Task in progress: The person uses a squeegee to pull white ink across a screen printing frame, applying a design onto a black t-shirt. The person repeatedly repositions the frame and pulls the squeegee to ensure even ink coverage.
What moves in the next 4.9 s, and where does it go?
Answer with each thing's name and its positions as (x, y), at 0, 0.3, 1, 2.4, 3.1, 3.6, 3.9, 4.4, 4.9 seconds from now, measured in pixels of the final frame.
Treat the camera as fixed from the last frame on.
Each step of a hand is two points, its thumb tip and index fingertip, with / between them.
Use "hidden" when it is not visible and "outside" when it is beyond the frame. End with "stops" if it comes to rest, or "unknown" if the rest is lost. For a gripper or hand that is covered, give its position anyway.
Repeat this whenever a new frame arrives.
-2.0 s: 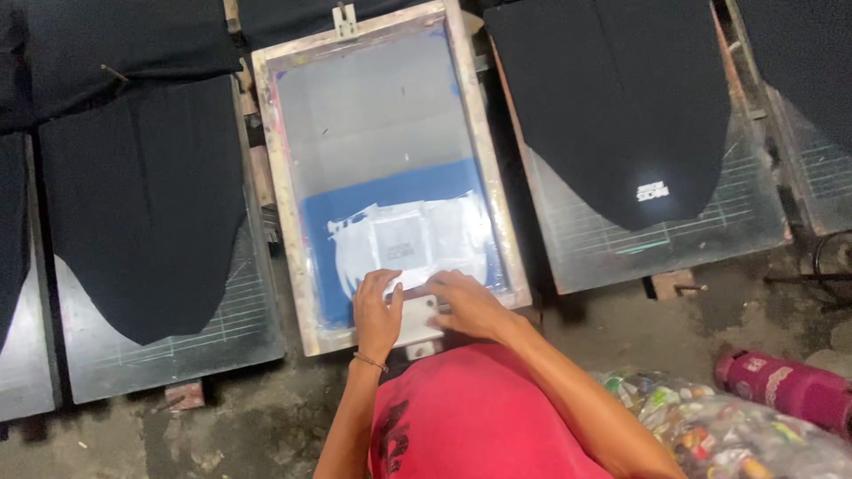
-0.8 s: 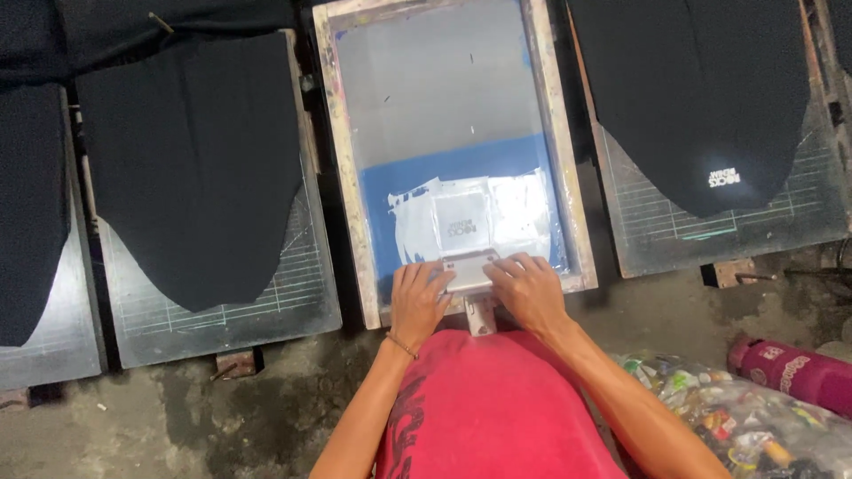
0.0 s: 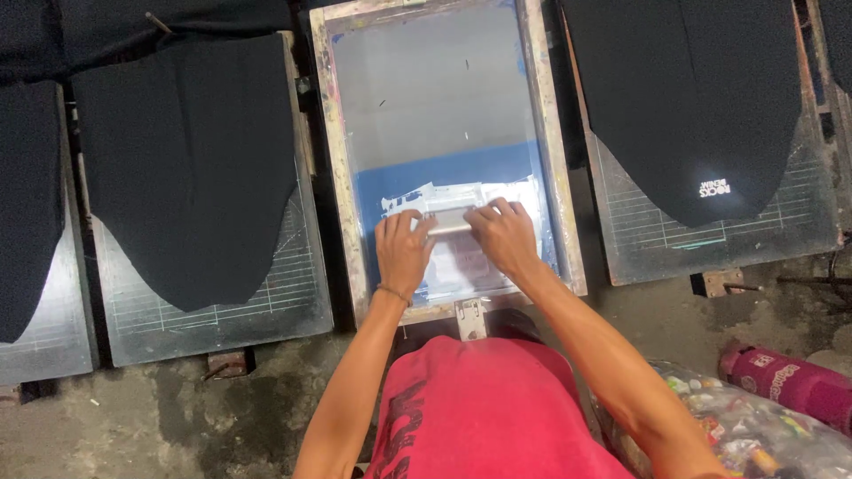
squeegee with metal handle: (450, 221) (449, 243) (453, 240) (452, 210) (458, 267) (464, 296) stops
left hand: (429, 240)/(430, 225) (434, 270)/(433, 255) (437, 262)/(437, 249) (433, 230)/(433, 214) (443, 288)/(441, 275) (393, 270)/(391, 257) (364, 258)/(335, 239) stops
right hand: (473, 231)/(475, 227) (473, 255)/(473, 248) (476, 255)/(476, 249) (475, 223)/(474, 215) (484, 281)/(479, 272) (486, 291)/(492, 276) (547, 236)/(573, 209) stops

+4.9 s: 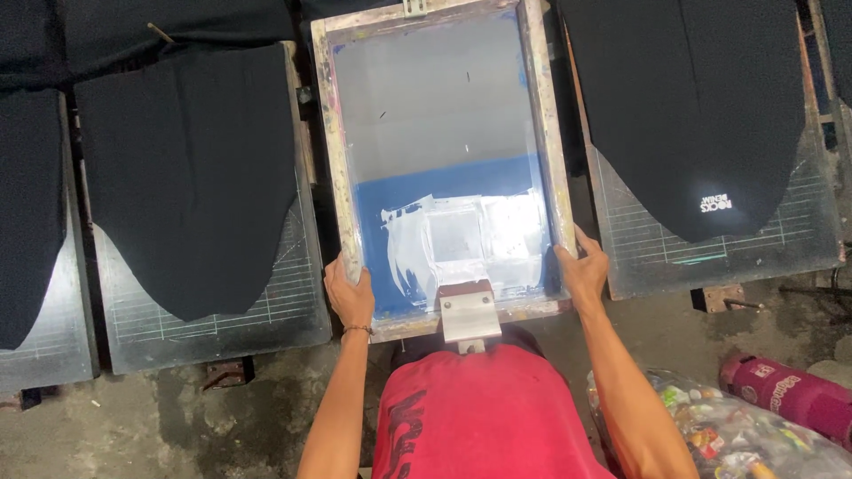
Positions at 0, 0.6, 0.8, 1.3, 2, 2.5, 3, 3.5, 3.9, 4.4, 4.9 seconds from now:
wooden screen printing frame: (445, 165) (440, 166) (441, 171) (422, 196) (344, 213) (358, 226) (349, 211) (347, 211) (353, 206) (366, 206) (378, 187)
left hand: (362, 269)/(341, 249) (354, 270)/(333, 250) (351, 273)/(332, 252) (329, 302)/(308, 281) (255, 321)/(236, 299) (287, 331)/(266, 311) (271, 315)/(251, 295) (267, 315)/(246, 294) (275, 312)/(254, 292) (285, 311)/(264, 292) (292, 306)/(269, 285)
right hand: (555, 251)/(572, 226) (553, 250)/(571, 226) (554, 254)/(571, 228) (542, 284)/(561, 256) (477, 310)/(495, 280) (500, 310)/(518, 280) (483, 295)/(501, 266) (480, 294)/(497, 264) (488, 283)/(505, 254) (494, 286)/(513, 258) (525, 284)/(546, 253)

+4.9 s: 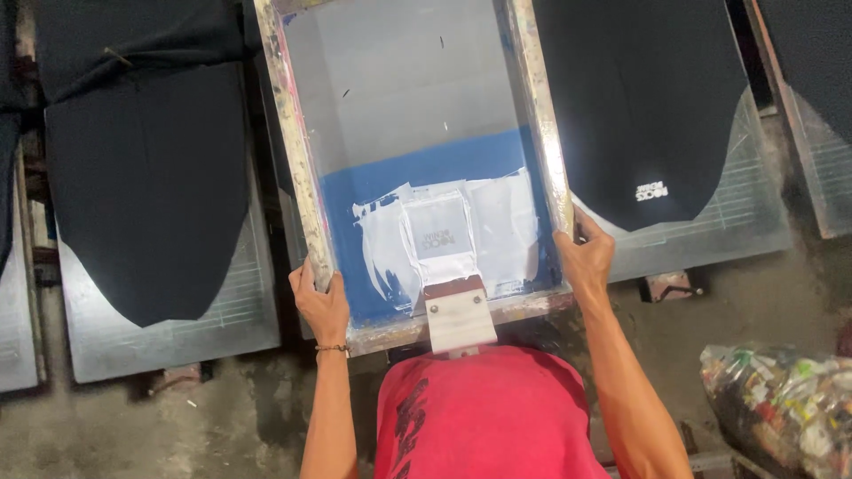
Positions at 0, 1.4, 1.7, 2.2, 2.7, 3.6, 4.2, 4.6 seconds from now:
wooden screen printing frame: (418, 149) (409, 173) (414, 166) (405, 167) (408, 169) (420, 170) (422, 168) (425, 162)
left hand: (334, 272)/(307, 256) (300, 264)/(277, 243) (301, 252)/(276, 233) (291, 258)/(271, 237) (310, 277)/(284, 254) (331, 276)/(307, 257) (334, 276)/(310, 257) (338, 271)/(313, 253)
right hand: (553, 232)/(569, 204) (536, 224)/(546, 194) (550, 210)/(553, 178) (541, 213)/(549, 183) (532, 233)/(545, 202) (537, 238)/(551, 209) (538, 237)/(552, 209) (542, 231)/(555, 203)

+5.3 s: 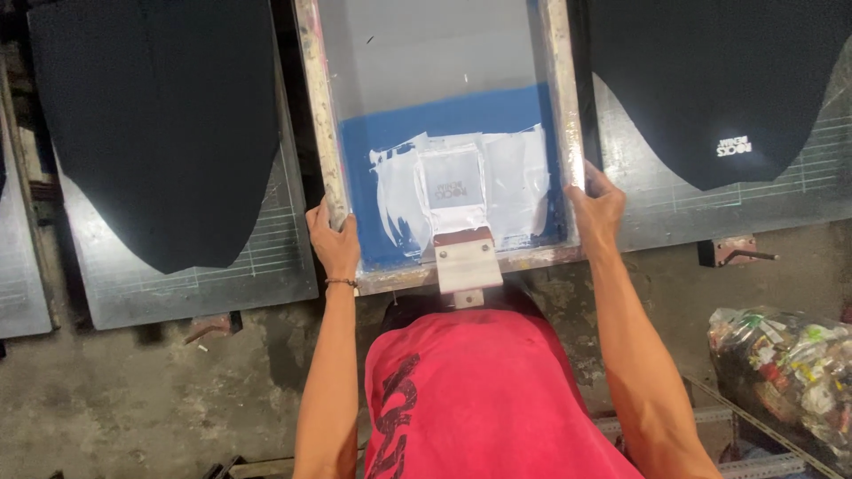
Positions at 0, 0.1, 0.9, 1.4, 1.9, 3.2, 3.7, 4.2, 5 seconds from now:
squeegee with metal handle: (466, 259) (466, 259) (463, 261) (445, 240) (454, 247) (446, 167) (447, 205) (452, 198) (451, 170)
left hand: (348, 216)/(324, 197) (348, 216)/(324, 197) (442, 278)/(424, 252) (433, 246)/(427, 235) (440, 272)/(437, 257) (432, 187)/(426, 174) (434, 219)/(431, 208) (436, 225)/(431, 211) (435, 186)/(430, 174)
right hand: (561, 189)/(576, 159) (560, 191)/(576, 161) (498, 302)/(488, 258) (479, 244)/(485, 237) (488, 264)/(488, 254) (479, 180)/(481, 173) (482, 210)/(486, 209) (481, 213)/(487, 209) (483, 182)/(487, 177)

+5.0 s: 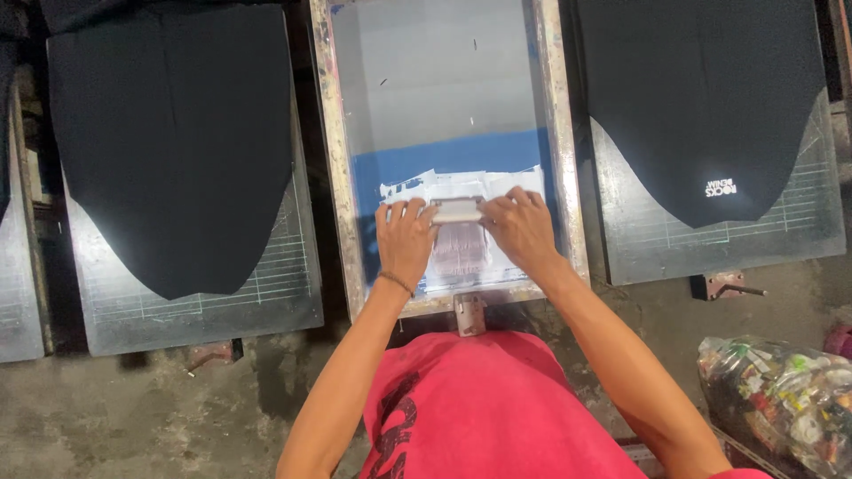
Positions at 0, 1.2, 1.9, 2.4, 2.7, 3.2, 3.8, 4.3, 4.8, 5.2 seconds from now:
squeegee with metal handle: (457, 212) (475, 305) (483, 319) stops
left hand: (439, 224)/(433, 212) (448, 315)/(434, 294) (360, 242)/(337, 223) (358, 243)/(337, 223) (357, 242)/(335, 222) (351, 254)/(327, 231) (351, 253)/(327, 231) (347, 242)/(323, 218) (348, 241)/(323, 219) (353, 251)/(328, 229)
right hand: (484, 221)/(488, 216) (489, 319)/(498, 297) (557, 238)/(577, 212) (558, 239)/(575, 214) (556, 237)/(573, 210) (556, 243)/(574, 215) (572, 246)/(591, 218) (569, 236)/(589, 207) (573, 234)/(592, 207) (573, 243)/(592, 216)

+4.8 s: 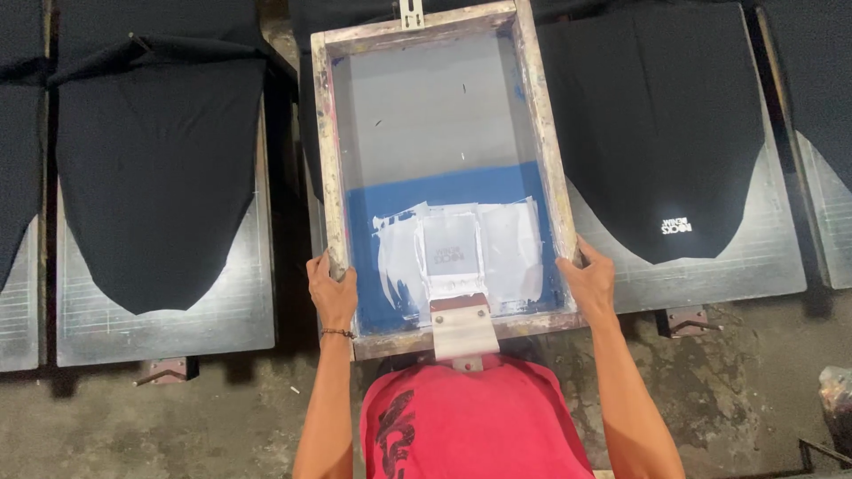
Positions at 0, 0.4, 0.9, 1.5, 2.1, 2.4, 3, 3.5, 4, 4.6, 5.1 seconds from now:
squeegee with metal handle: (463, 329) (463, 329) (463, 329) (463, 329) (463, 329) (463, 329) (463, 329) (463, 329) (464, 331) (454, 304) (459, 319)
left hand: (349, 270)/(327, 251) (353, 279)/(331, 260) (355, 286)/(333, 268) (353, 290)/(331, 272) (354, 280)/(332, 262) (355, 280)/(332, 262) (349, 278)/(327, 258) (359, 282)/(333, 261) (454, 375)/(444, 337) (441, 316)/(438, 305) (448, 336)/(443, 326)
right hand: (553, 261)/(570, 237) (554, 269)/(571, 245) (557, 272)/(571, 249) (554, 275)/(569, 250) (552, 266)/(566, 242) (554, 269)/(570, 245) (556, 270)/(570, 243) (561, 273)/(576, 247) (493, 358)/(488, 338) (482, 313)/(487, 305) (491, 332)/(492, 324)

